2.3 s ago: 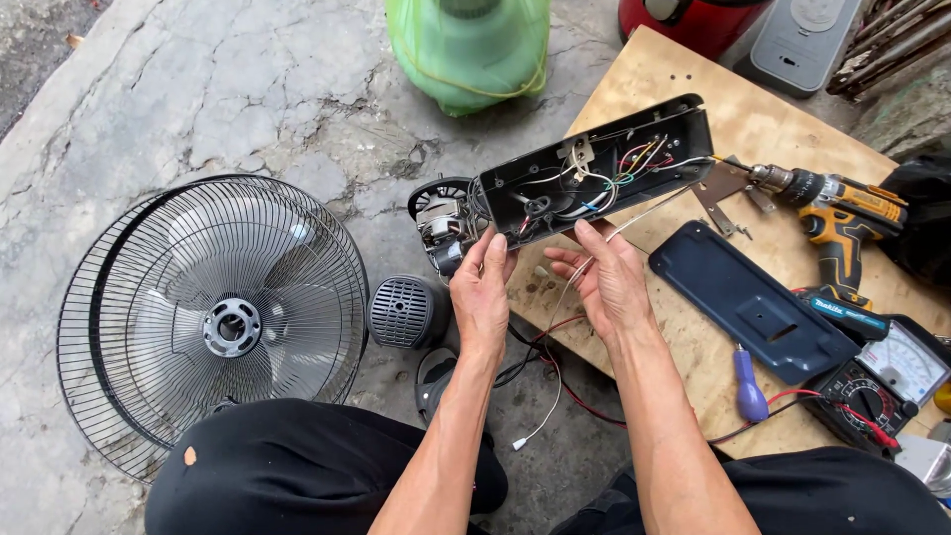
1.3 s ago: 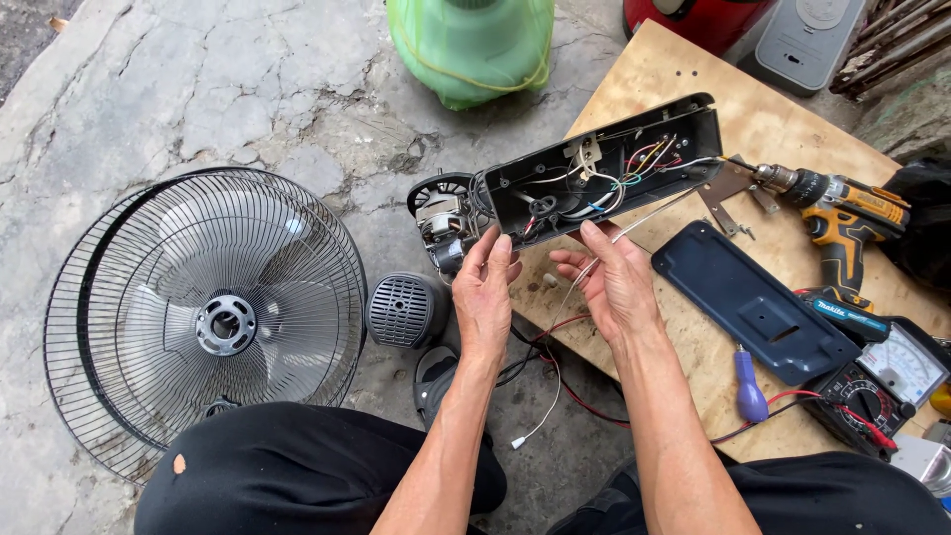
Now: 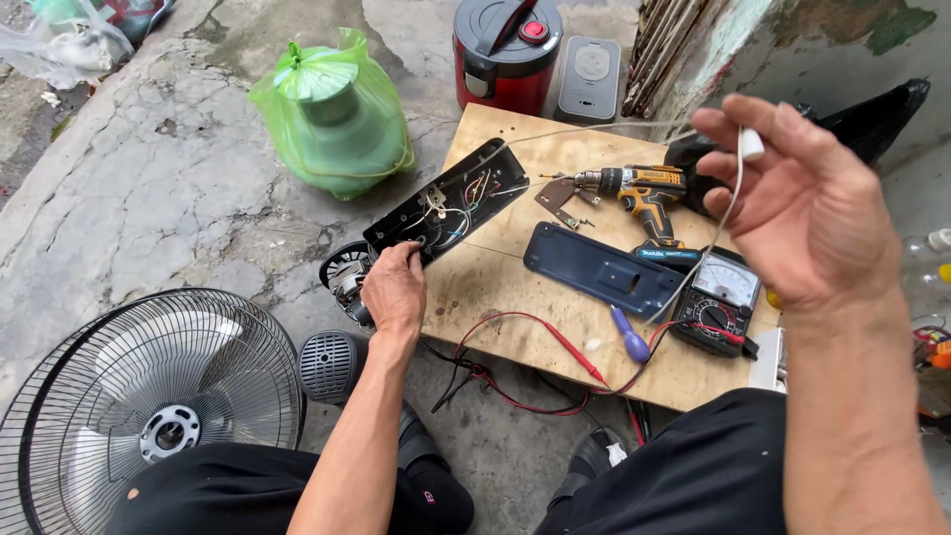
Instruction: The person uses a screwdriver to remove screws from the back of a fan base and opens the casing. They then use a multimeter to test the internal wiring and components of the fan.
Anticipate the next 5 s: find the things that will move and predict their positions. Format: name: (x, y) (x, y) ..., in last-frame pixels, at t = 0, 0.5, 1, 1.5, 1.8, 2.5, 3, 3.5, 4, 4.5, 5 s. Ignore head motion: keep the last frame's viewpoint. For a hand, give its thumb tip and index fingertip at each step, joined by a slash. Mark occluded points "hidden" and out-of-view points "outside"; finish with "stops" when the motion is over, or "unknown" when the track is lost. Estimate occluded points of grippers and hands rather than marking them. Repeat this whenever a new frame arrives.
black fan base with motor: (438, 213) (442, 216) (458, 213) (458, 216) (458, 214) (448, 250) (410, 277) (410, 278) (404, 291) (420, 253) (422, 234)
white pull cords: (713, 134) (583, 57) (575, 118) (549, 186) (566, 225) stops
left hand: (417, 255)/(418, 246) (418, 249)/(421, 243) (455, 191)/(445, 160) (452, 179)/(454, 168) (451, 179)/(453, 168) (459, 206)/(462, 211) (372, 282)/(366, 273) (423, 340)/(394, 324) (447, 345)/(407, 323) (440, 317)/(403, 286) (445, 294)/(413, 272)
right hand: (774, 113)/(730, 105) outside (528, 151)/(503, 142) (525, 150)/(517, 156) (524, 136)/(519, 127) (501, 223)/(497, 217) (481, 319)/(482, 303) (484, 317)/(484, 306) (488, 324)/(488, 322) (483, 317)/(480, 309) (498, 276)/(500, 269)

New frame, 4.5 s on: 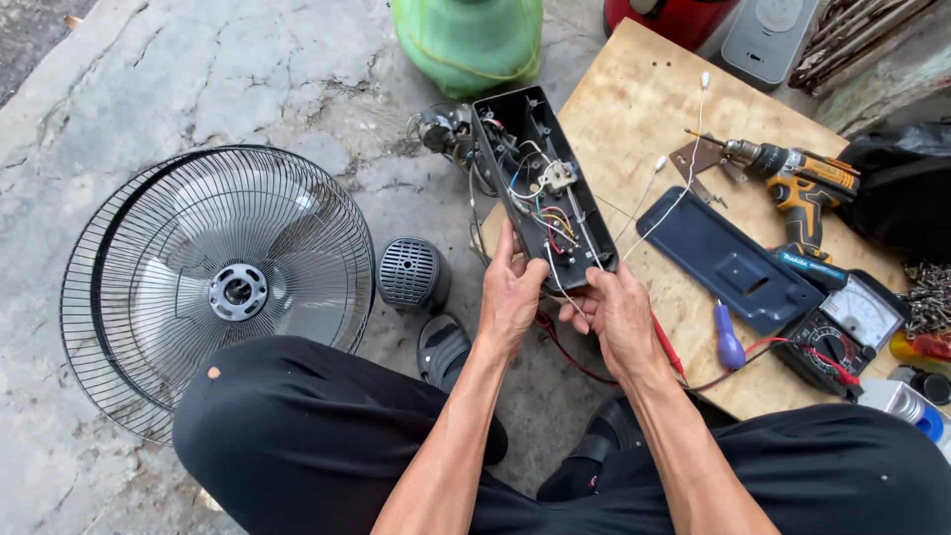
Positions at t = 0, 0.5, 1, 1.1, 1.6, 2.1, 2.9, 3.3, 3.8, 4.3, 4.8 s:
black fan base with motor: (538, 181) (546, 161) (562, 152) (551, 165) (539, 185) stops
gray vented motor cover: (413, 275) (413, 275) (413, 265) (428, 230) (455, 191) (456, 205) stops
black analog multimeter: (842, 333) (842, 333) (842, 333) (842, 333) (842, 333) (842, 333) (832, 324) (880, 360) (909, 397) (885, 385) (864, 345)
left hand: (550, 260)/(511, 213) (566, 238)/(527, 201) (421, 275)/(399, 295) (427, 250)/(407, 267) (456, 203)/(430, 209) (448, 209)/(432, 220) (751, 389)/(755, 362) (806, 353)/(813, 333) (915, 449)/(948, 405) (839, 395)/(896, 377) (819, 332)/(809, 334)
right hand: (589, 272)/(584, 261) (617, 233)/(616, 225) (635, 218)/(633, 213) (634, 216)/(633, 209) (626, 229)/(632, 220) (638, 268)/(657, 249) (824, 312)/(921, 332) (879, 350)/outside outside/(934, 390) (939, 427)/(900, 368) (822, 377)/outside

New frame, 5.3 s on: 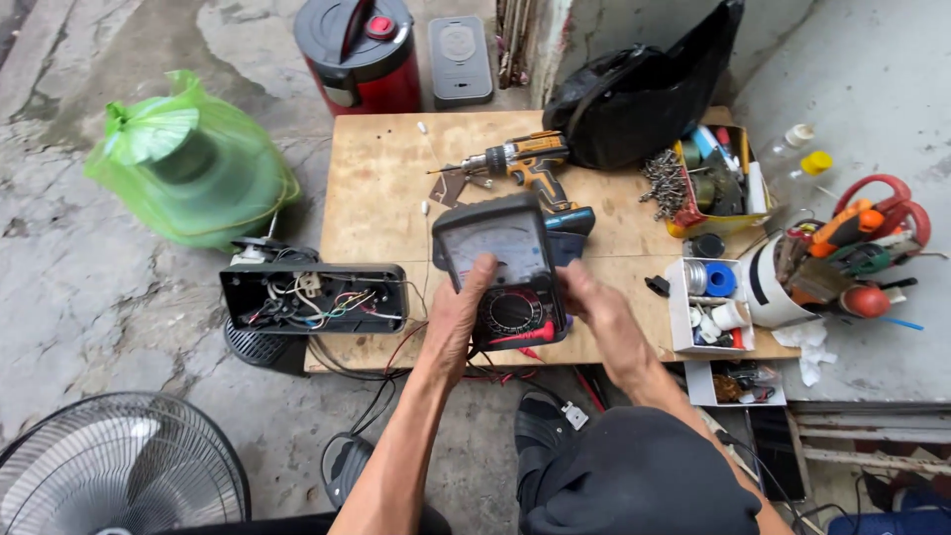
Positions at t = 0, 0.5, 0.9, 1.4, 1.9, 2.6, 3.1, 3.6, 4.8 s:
black analog multimeter: (501, 273) (643, 211) (635, 154) (593, 107) (382, 115) (386, 126) stops
red test probe: (529, 354) (529, 354) (529, 354) (529, 354) (529, 354) (529, 354) (529, 354) (459, 395) hidden
left hand: (507, 247)/(506, 265) (618, 265)/(596, 248) (526, 315)/(539, 318) (498, 258)/(518, 235) (430, 278)/(405, 254) (484, 313)/(492, 319) (497, 295)/(503, 310) (425, 416)/(418, 403) (411, 494)/(400, 471)
right hand: (566, 267)/(543, 253) (651, 209)/(658, 197) (642, 155)/(649, 142) (599, 115)/(603, 92) (388, 111)/(388, 107) (394, 128)/(394, 126) (477, 266)/(508, 283) (494, 232)/(507, 245) (334, 411)/(348, 428)

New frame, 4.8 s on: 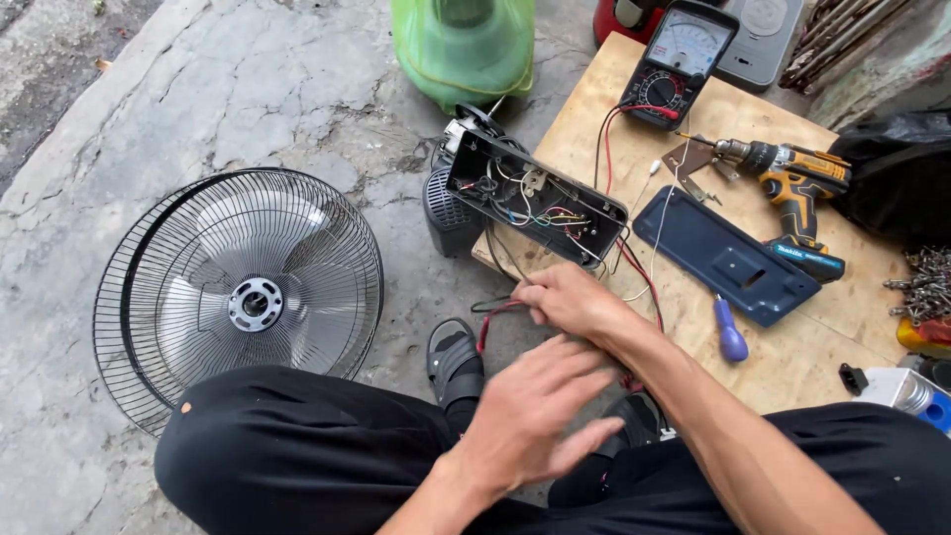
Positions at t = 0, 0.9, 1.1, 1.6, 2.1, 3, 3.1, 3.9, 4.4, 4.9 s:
red test probe: hidden (619, 309) (596, 302) (592, 288) (577, 325) (534, 298) (526, 300) (542, 278) (597, 223) (592, 222)
black test probe: hidden (651, 268) (703, 266) (628, 287) (607, 294) (580, 314) (571, 311) (578, 279) (634, 233) (629, 234)
left hand: (602, 407)/(602, 382) (633, 338)/(648, 363) (614, 324)/(628, 308) (590, 297)/(603, 278) (582, 287)/(597, 272) (540, 257)/(548, 262) (533, 257)/(540, 260) (548, 235)/(555, 240) (610, 184)/(618, 192) (604, 184)/(612, 191)
right hand: (515, 295)/(523, 317) (666, 277)/(628, 257) (691, 272)/(677, 251) (629, 289)/(608, 265) (613, 294)/(586, 272) (692, 169)/(677, 174) (694, 142)/(686, 146) (689, 83)/(700, 71) stops

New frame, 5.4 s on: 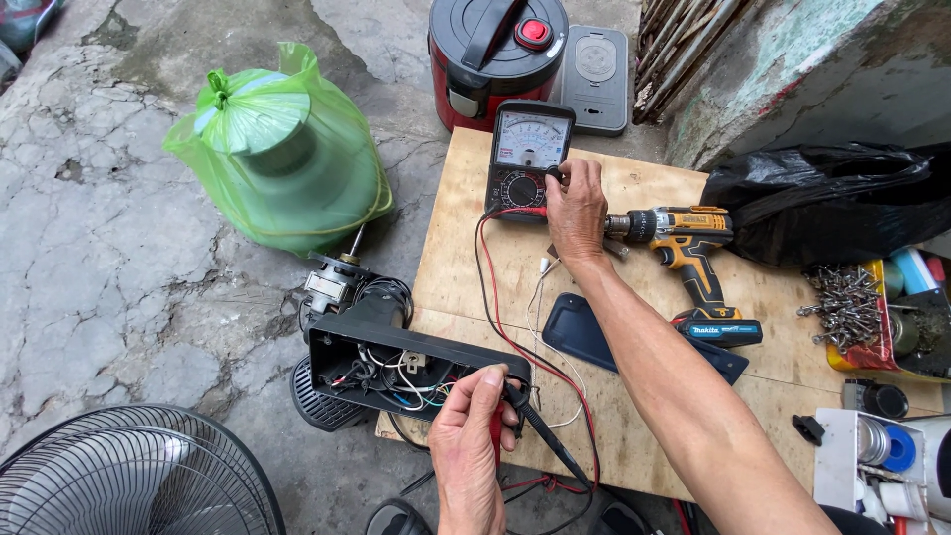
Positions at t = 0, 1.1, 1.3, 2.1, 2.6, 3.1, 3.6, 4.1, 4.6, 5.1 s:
red test probe: (496, 425) (495, 425) (499, 431) (503, 451) (493, 450) (493, 449) (492, 451) (498, 462) (500, 473) (493, 488)
black test probe: (542, 429) (544, 432) (548, 439) (547, 450) (538, 448) (533, 445) (537, 454) (546, 470) (556, 483) (544, 493)
left hand: (494, 374)/(507, 371) (494, 374)/(507, 374) (496, 377)/(509, 376) (496, 396)/(509, 391) (488, 392)/(503, 386) (488, 393)/(501, 386) (486, 394)/(502, 390) (490, 408)/(505, 403) (490, 416)/(504, 409) (486, 432)/(498, 422)
right hand: (552, 178)/(561, 172) (590, 182)/(591, 176) (586, 199)/(582, 202) (540, 197)/(544, 207) (529, 183)/(531, 191) (524, 185)/(537, 199) (590, 181)/(582, 207) (599, 232)/(585, 248) (565, 395)/(541, 406) (568, 208)/(575, 198)

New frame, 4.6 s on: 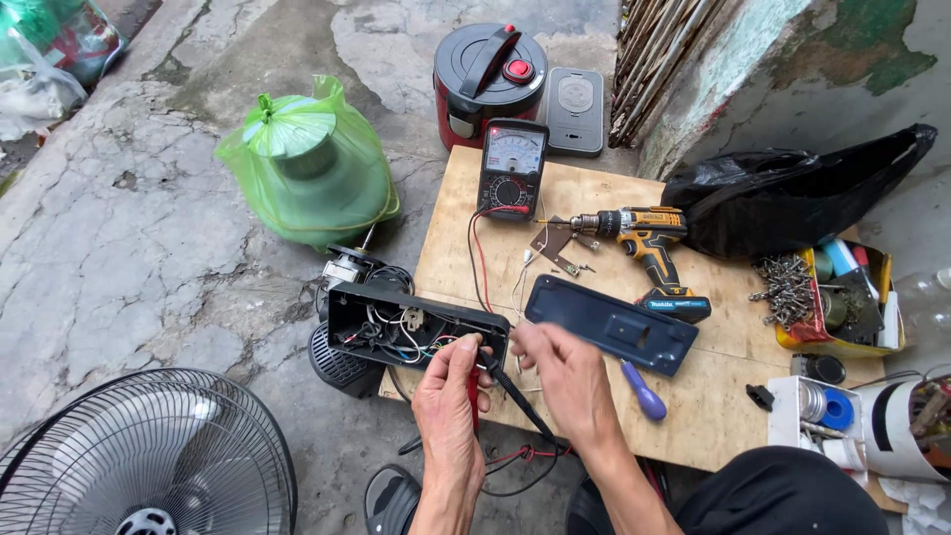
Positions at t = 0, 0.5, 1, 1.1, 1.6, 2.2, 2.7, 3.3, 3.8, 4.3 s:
black test probe: (519, 397) (509, 406) (499, 399) (499, 401) (500, 399) (501, 399) (501, 398) (502, 399) (499, 394) hidden
left hand: (467, 343)/(478, 341) (463, 356)/(474, 353) (454, 353)/(466, 352) (455, 354)/(466, 353) (459, 353)/(470, 353) (460, 354)/(471, 354) (460, 353)/(471, 353) (461, 353)/(472, 354) (468, 352)/(475, 354) (473, 456)/(479, 446)
right hand: (524, 321)/(508, 338) (539, 201)/(545, 193) (528, 184)/(537, 176) (530, 183)/(537, 175) (528, 180)/(537, 183) (527, 180)/(538, 183) (529, 180)/(539, 183) (528, 180)/(538, 184) (563, 240)/(545, 264) (640, 377)/(643, 389)

